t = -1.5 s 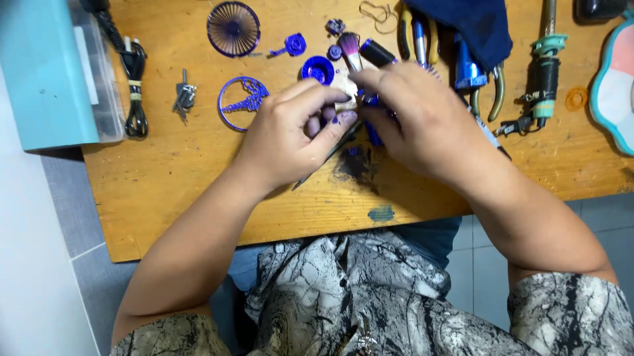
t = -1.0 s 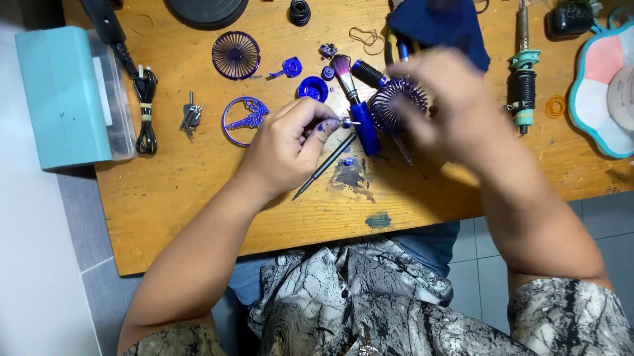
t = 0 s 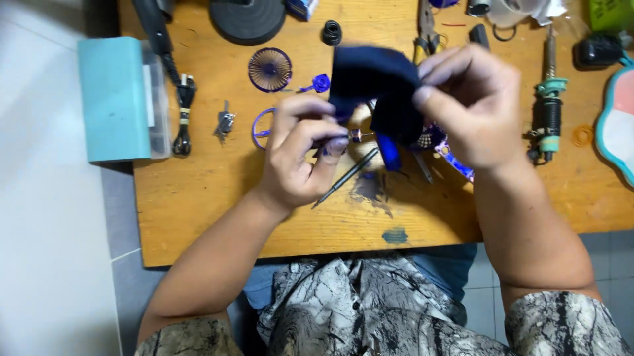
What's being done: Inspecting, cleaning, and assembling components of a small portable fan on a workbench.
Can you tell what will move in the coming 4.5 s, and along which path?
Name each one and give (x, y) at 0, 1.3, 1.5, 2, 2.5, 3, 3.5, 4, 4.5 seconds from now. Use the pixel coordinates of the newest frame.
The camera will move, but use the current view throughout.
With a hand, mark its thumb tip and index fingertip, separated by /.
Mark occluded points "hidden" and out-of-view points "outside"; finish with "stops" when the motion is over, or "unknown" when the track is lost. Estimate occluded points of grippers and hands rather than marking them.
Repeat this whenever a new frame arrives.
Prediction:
dark navy cloth: (381, 87) (381, 146) (376, 164) (357, 124) (343, 160) (344, 162) (349, 170) (358, 166) (356, 162)
small motor rotor with metal shaft: (357, 135) (373, 155) (371, 150) hidden hidden hidden hidden hidden hidden
left hand: (339, 141)/(339, 134) (363, 160)/(364, 150) (356, 158)/(359, 148) (358, 153)/(360, 149) (353, 164)/(357, 161) (346, 161)/(354, 164) (351, 168)/(360, 161) (355, 170)/(363, 156) (351, 163)/(359, 155)
right hand: (420, 91)/(430, 82) (424, 109)/(414, 106) (422, 113)/(421, 114) (395, 167)/(379, 162) (376, 163)/(372, 155) (384, 162)/(376, 163) (376, 170)/(372, 160) (380, 167)/(371, 151) (379, 159)/(374, 148)

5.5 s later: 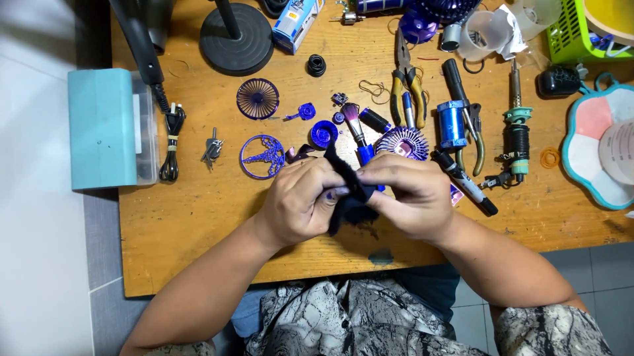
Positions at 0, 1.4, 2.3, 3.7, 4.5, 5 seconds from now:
right hand: (359, 193)/(358, 183) (360, 187)/(356, 175) (365, 191)/(356, 178) (370, 183)/(368, 181) (365, 188)/(362, 184) (375, 186)/(367, 182)

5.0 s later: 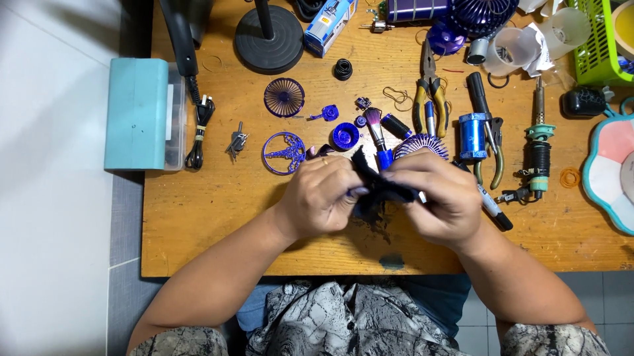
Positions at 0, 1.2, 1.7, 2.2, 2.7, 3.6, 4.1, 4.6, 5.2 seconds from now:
dark navy cloth: (374, 189) (376, 193) (375, 188) (368, 185) (390, 187) (373, 183) (374, 188) (375, 191) (375, 185)
left hand: (360, 185)/(360, 193) (366, 180)/(361, 196) (368, 183)/(367, 190) (364, 185)/(362, 194) (382, 211)/(386, 161) (368, 176)/(368, 176) (372, 187)/(372, 180) (370, 182)/(369, 181) (367, 179)/(366, 178)
right hand: (396, 188)/(389, 183) (377, 201)/(371, 189) (376, 194)/(372, 182) (381, 195)/(375, 185) (403, 185)/(407, 162) (389, 180)/(384, 170) (387, 191)/(383, 181) (391, 189)/(390, 180) (389, 183)/(385, 179)

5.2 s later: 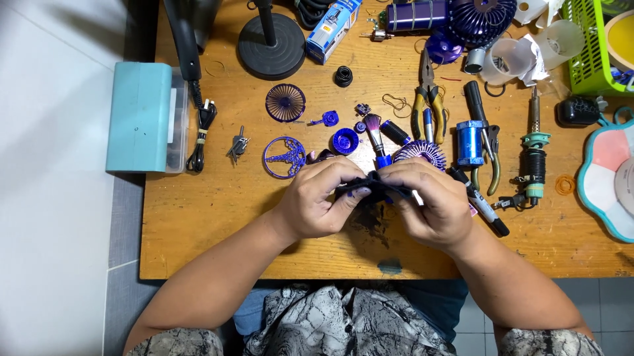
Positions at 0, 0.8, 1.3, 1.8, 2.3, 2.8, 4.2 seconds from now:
dark navy cloth: (374, 189) (370, 193) (370, 194) (368, 196) (371, 203) stops
right hand: (388, 187)/(384, 183) (381, 193)/(381, 185) (380, 195)/(376, 187) (393, 186)/(411, 179) (383, 198)/(380, 179) (380, 193)/(378, 180) (386, 187)/(383, 182)

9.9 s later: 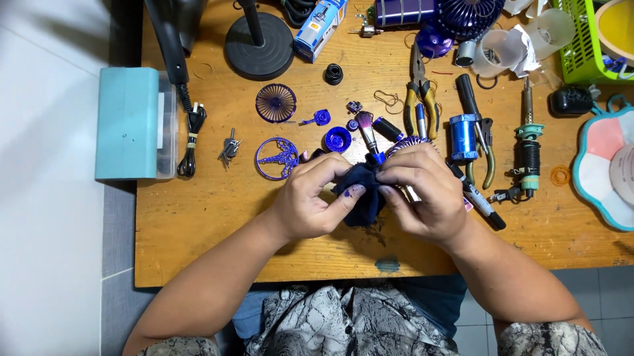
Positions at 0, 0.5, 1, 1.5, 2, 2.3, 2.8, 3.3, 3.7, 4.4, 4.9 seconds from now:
dark navy cloth: (361, 194) (361, 196) (361, 193) (362, 192) (362, 192) (362, 197) (365, 203) (360, 207) (364, 201) (372, 181) (363, 195)
left hand: (361, 183)/(356, 184) (361, 181)/(357, 184) (362, 184)/(354, 186) (361, 185)/(352, 189) (360, 183)/(355, 184) (363, 189)/(359, 187) (366, 186)/(360, 184) (362, 186)/(352, 188) (356, 183)/(352, 179) (352, 203)/(360, 194) (361, 195)/(354, 180)
right hand: (381, 184)/(377, 178) (382, 187)/(378, 181) (382, 185)/(377, 178) (380, 189)/(375, 183) (381, 185)/(378, 182) (384, 184)/(379, 179) (387, 185)/(380, 180) (383, 188)/(375, 181) (393, 182)/(386, 179) (395, 170)/(390, 165) (388, 179)/(381, 179)

